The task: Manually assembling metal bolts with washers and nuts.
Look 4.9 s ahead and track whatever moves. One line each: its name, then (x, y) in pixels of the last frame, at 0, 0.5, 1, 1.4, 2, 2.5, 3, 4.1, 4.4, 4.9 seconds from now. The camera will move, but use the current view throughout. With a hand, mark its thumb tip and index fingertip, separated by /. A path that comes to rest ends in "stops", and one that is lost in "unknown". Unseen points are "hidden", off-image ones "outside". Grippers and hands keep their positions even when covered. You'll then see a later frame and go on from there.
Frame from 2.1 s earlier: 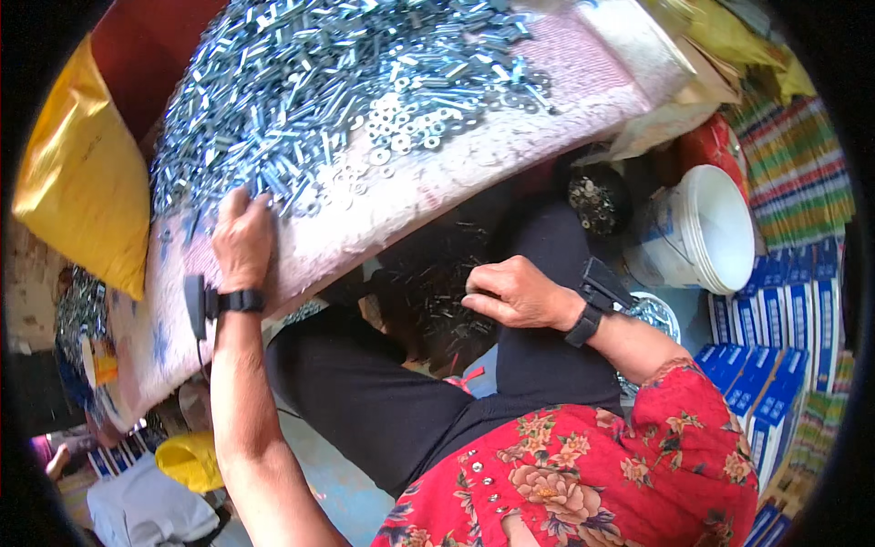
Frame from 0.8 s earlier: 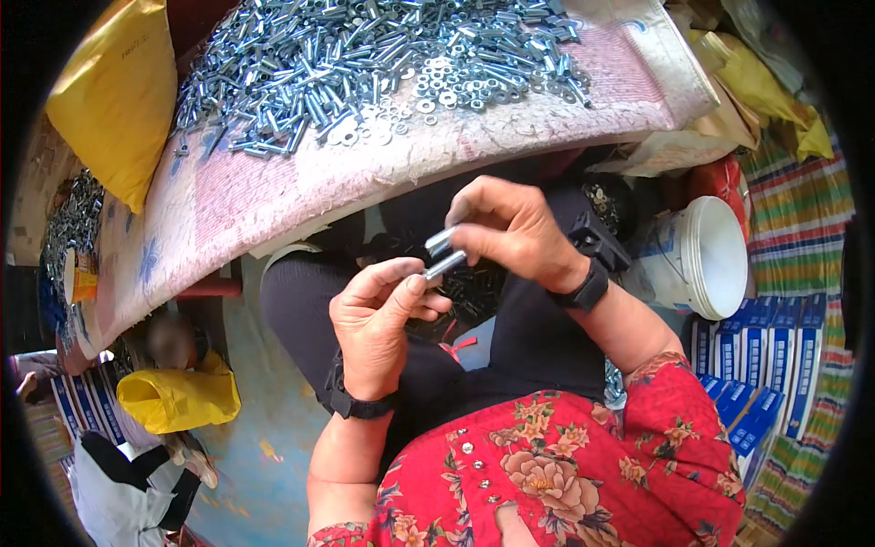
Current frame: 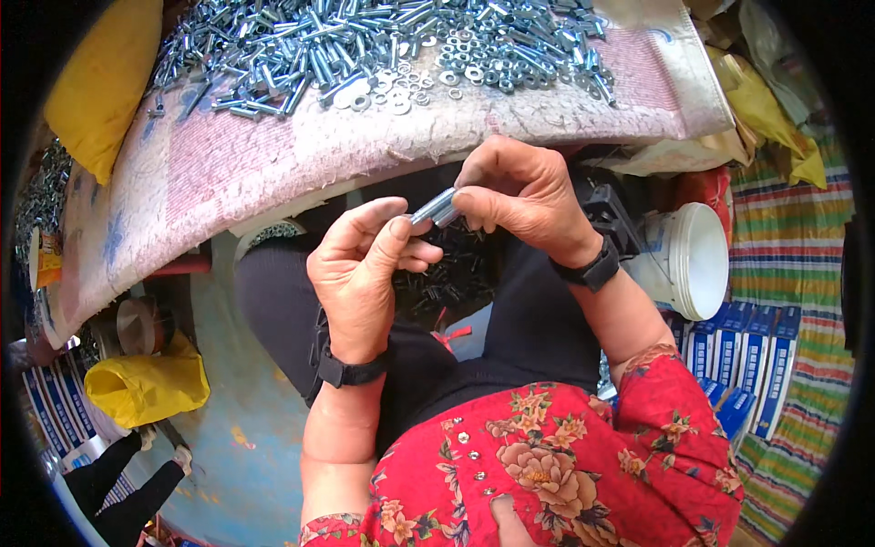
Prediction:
steel bolt: (429, 209) (418, 213) (406, 190) (401, 189) (409, 190) (410, 194) (416, 195) (430, 189) (444, 204) (443, 204)
metal sleeve: (447, 215) (434, 199) (404, 206) (405, 205) (413, 207) (412, 211) (418, 213) (429, 206) (439, 212) (439, 211)
flat metal washer: hidden hidden hidden hidden hidden hidden hidden (449, 127) (454, 182) (445, 194)
left hand: (401, 223)/(400, 202) (398, 223)/(392, 197) (415, 221)/(413, 195) (414, 218)/(419, 197) (427, 219)/(427, 197) (424, 223)/(426, 202) (430, 226)/(430, 203) (437, 221)/(437, 201) (444, 228)/(442, 203) (441, 222)/(438, 195)
right hand: (461, 199)/(466, 194) (444, 175)/(452, 178) (403, 163)/(397, 153) (433, 87)/(437, 79) (440, 84)/(439, 76) (450, 102)/(455, 101) (495, 80)/(487, 68) (455, 130)/(452, 131) (463, 176)/(445, 175) (460, 178)/(441, 164)

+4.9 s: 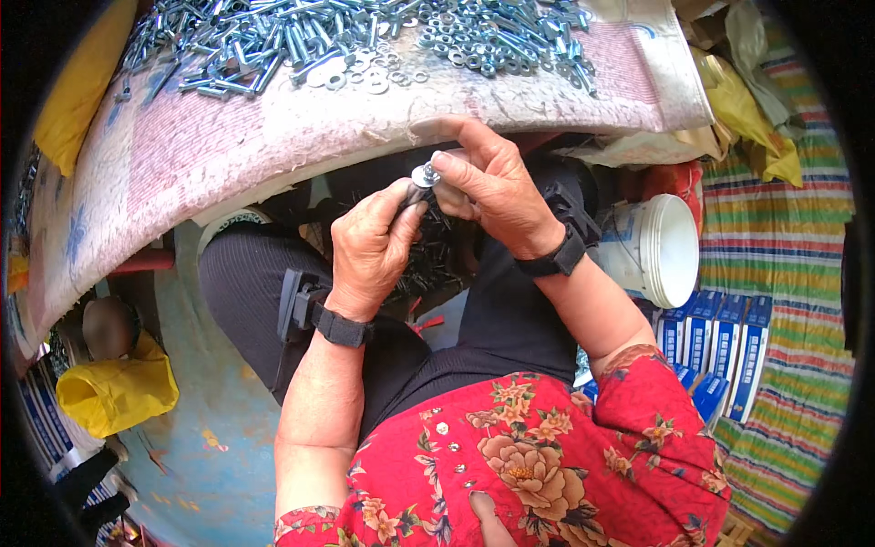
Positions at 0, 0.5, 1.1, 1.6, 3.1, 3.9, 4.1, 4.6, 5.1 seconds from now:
steel bolt: (417, 189) (415, 200) (397, 187) (402, 177) (474, 263) hidden hidden hidden hidden
metal sleeve: (413, 196) (411, 206) (397, 197) (401, 190) (466, 267) hidden hidden hidden hidden
flat metal washer: (422, 176) (421, 192) (397, 182) (402, 179) (481, 259) hidden hidden hidden hidden
hex nut: hidden hidden hidden (429, 116) (493, 256) hidden hidden hidden hidden
bunch of loose bolts and sleeves: hidden hidden hidden hidden hidden (150, 35) (150, 35) (157, 37) (199, 13)
left hand: (415, 207)/(412, 179) (419, 217)/(415, 190) (405, 208)/(406, 186) (401, 197)/(406, 176) (473, 277)/(472, 263) (159, 77)/(134, 87) (141, 64)/(119, 77) (135, 26)/(133, 36) (199, 2)/(196, 3)
right hand: (440, 160)/(418, 145) (433, 164)/(425, 178) (443, 60)/(454, 50) (439, 126)/(415, 71) (484, 269)/(499, 252) (512, 187)/(516, 203) (507, 194)/(512, 208) (505, 219)/(514, 223) (497, 211)/(507, 214)

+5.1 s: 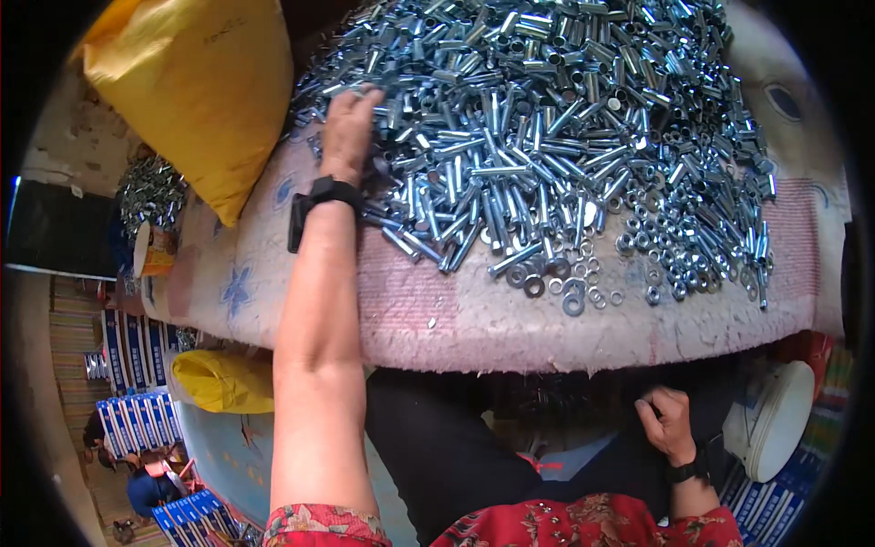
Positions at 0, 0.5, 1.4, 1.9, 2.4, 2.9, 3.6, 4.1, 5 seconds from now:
bunch of loose bolts and sleeves: (376, 112) (432, 144) (388, 128) (435, 162) (451, 219) (439, 233) (418, 251) stops
left hand: (374, 93)/(371, 88) (457, 149)/(461, 130) (378, 79)/(373, 74) (437, 132)/(426, 115) (471, 199)/(448, 164) (497, 215)/(483, 169) (336, 146)/(363, 135) (342, 190)/(347, 175) (362, 256)/(377, 236)
right hand: (640, 404)/(647, 409) (621, 405)/(630, 409) (639, 412)/(645, 411) (631, 405)/(642, 410) stops

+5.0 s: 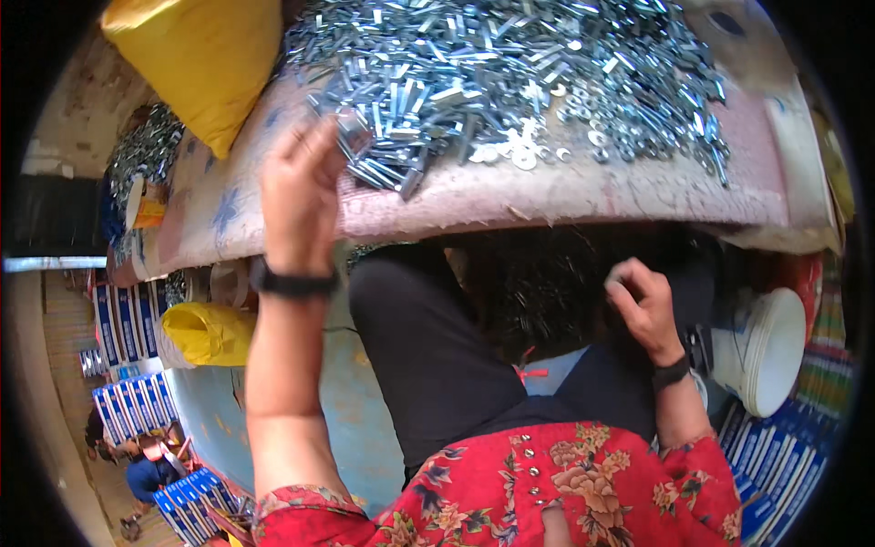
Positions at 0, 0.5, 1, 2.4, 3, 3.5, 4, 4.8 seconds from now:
steel bolt: (323, 115) (523, 330) (485, 324) (493, 389) hidden hidden hidden hidden
metal sleeve: (353, 131) (550, 329) (569, 337) (510, 331) (542, 410) (634, 369) hidden hidden
left hand: (323, 122)/(336, 112) (514, 328)/(523, 303) (466, 327)/(456, 288) (515, 307)/(512, 295) (557, 367)/(566, 383) (354, 302)/(352, 295) (327, 311)/(326, 301) (366, 402)/(365, 389)
right hand: (608, 290)/(613, 287) (554, 341)/(560, 313) (583, 346)/(583, 319) (518, 322)/(514, 330) (552, 398)/(545, 404) (652, 354)/(632, 356) (547, 327)/(547, 326) (554, 348)/(552, 345)

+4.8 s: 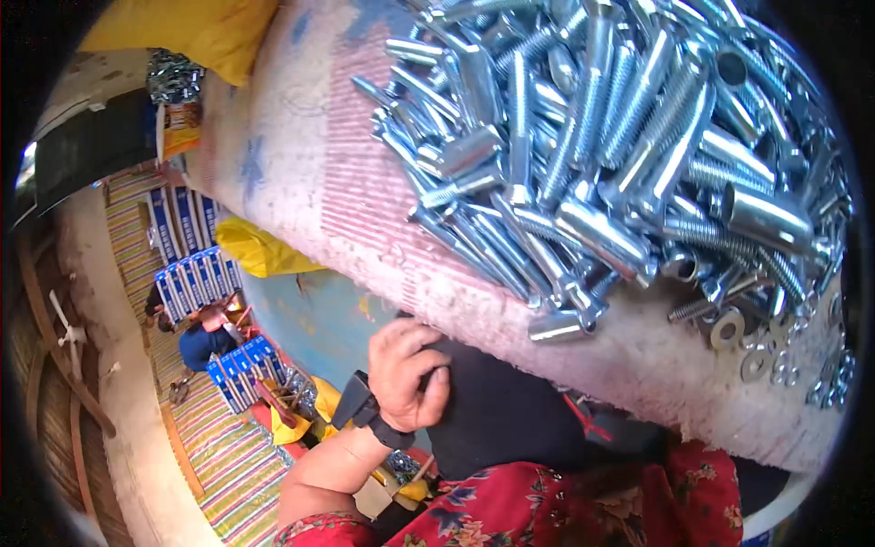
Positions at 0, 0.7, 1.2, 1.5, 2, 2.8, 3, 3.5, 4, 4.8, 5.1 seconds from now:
steel bolt: hidden hidden hidden (574, 446) (590, 437) (653, 441) (684, 411) (633, 333) (644, 322) (655, 327) (656, 347)
metal sleeve: hidden hidden hidden hidden (636, 452) (638, 435) (674, 408) (616, 338) (627, 328) (641, 331) (648, 351)
left hand: (440, 365)/(444, 354) (457, 362)/(459, 349) (495, 354)/(502, 343) (573, 443)/(587, 429) (567, 442)/(575, 432) (629, 439)/(663, 423) (658, 412)/(682, 410) (611, 285)/(612, 351) (625, 274)/(622, 340) (642, 280)/(631, 341) (655, 297)/(646, 352)
right hand: (635, 314)/(634, 309) (623, 289)/(624, 285) (617, 354)/(615, 348) (598, 446)/(589, 436) (648, 453)/(652, 440) (636, 440)/(708, 417) (710, 396)/(760, 357) (711, 206)/(725, 192) (786, 223)/(795, 216) (776, 228)/(782, 223) (679, 389)/(670, 366)

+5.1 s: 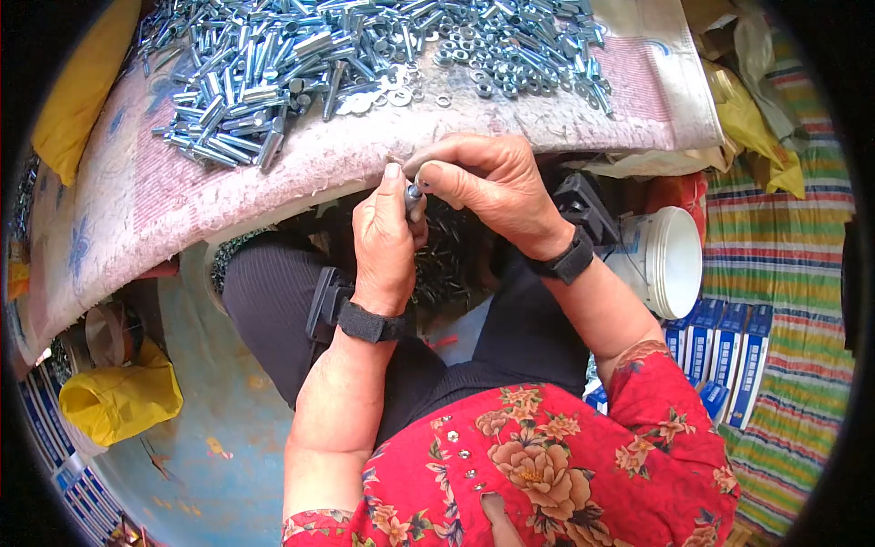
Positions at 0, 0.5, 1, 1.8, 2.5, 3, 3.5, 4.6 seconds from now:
steel bolt: (413, 196) (434, 199) (420, 193) (433, 202) (478, 273) (410, 231) (466, 264) hidden
metal sleeve: (412, 205) (427, 205) (416, 203) (427, 210) (469, 278) (408, 246) hidden hidden
flat metal washer: (417, 185) (439, 199) (420, 193) (435, 200) (479, 272) (410, 229) (467, 263) hidden
hex nut: hidden hidden (482, 91) (444, 195) (496, 265) (411, 219) (476, 259) hidden
left hand: (384, 167)/(413, 209) (405, 173)/(435, 207) (396, 165)/(413, 206) (412, 173)/(426, 220) (458, 232)/(472, 284) (429, 227)/(446, 256) (457, 248)/(455, 270) (203, 180)/(202, 155)
right hand: (430, 171)/(416, 172) (447, 194)/(430, 177) (479, 109)/(483, 92) (461, 203)/(450, 184) (489, 280)/(511, 256) (484, 461)/(466, 436) (469, 269)/(478, 265) (284, 147)/(282, 135)

